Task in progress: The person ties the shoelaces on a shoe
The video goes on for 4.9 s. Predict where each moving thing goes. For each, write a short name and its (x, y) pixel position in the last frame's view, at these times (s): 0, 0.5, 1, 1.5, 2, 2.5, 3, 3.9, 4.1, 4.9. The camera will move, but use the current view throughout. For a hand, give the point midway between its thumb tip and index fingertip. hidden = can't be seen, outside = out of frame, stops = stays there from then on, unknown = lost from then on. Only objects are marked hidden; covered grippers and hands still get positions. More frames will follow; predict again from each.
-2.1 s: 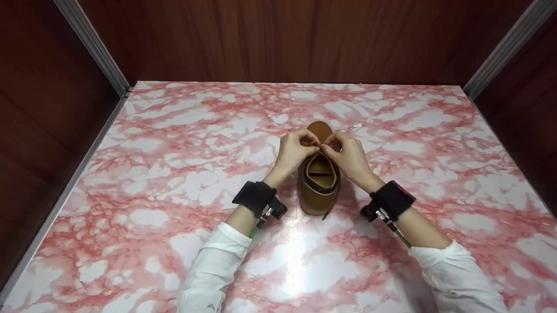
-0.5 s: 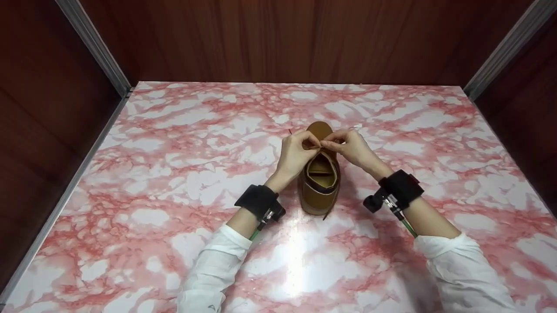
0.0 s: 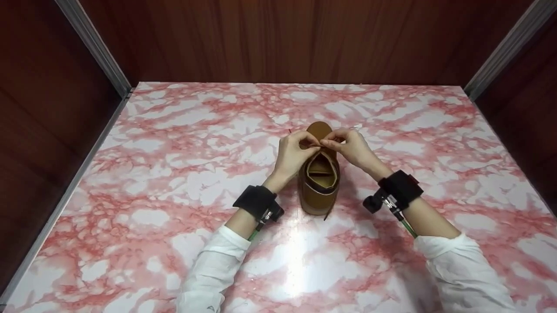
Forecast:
left hand: (322, 142) (322, 140) (322, 139) (318, 139) (314, 141) (312, 143) (310, 136) (306, 141) (308, 144) (307, 154)
right hand: (327, 140) (329, 137) (331, 137) (333, 134) (335, 133) (337, 134) (339, 133) (343, 133) stops

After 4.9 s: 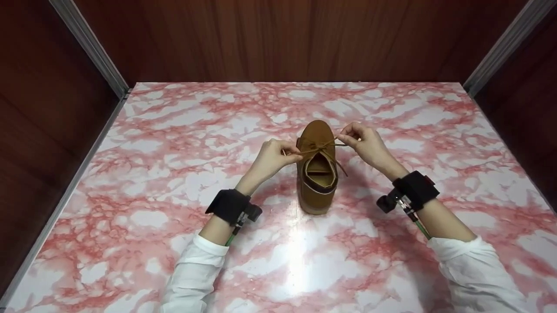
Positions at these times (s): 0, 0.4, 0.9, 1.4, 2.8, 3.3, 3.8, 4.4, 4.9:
left hand: (305, 153) (303, 147) (299, 145) (296, 148) (297, 163) (296, 164) (295, 165) (291, 163) (290, 165)
right hand: (345, 135) (345, 133) (344, 134) (347, 134) (351, 133) (354, 134) (356, 135) (358, 136) (359, 139)

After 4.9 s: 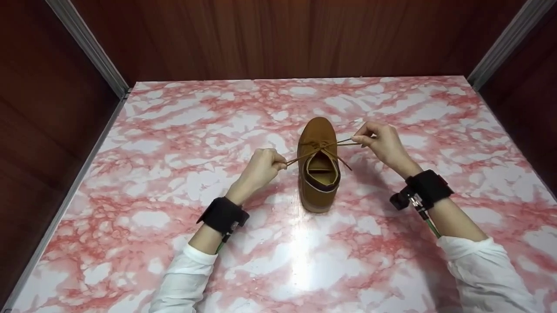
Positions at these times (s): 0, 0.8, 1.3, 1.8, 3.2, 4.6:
left hand: (291, 163) (287, 162) (285, 163) (288, 162) (330, 144) (317, 143)
right hand: (361, 136) (358, 138) (358, 135) (357, 136) (338, 139) (337, 144)

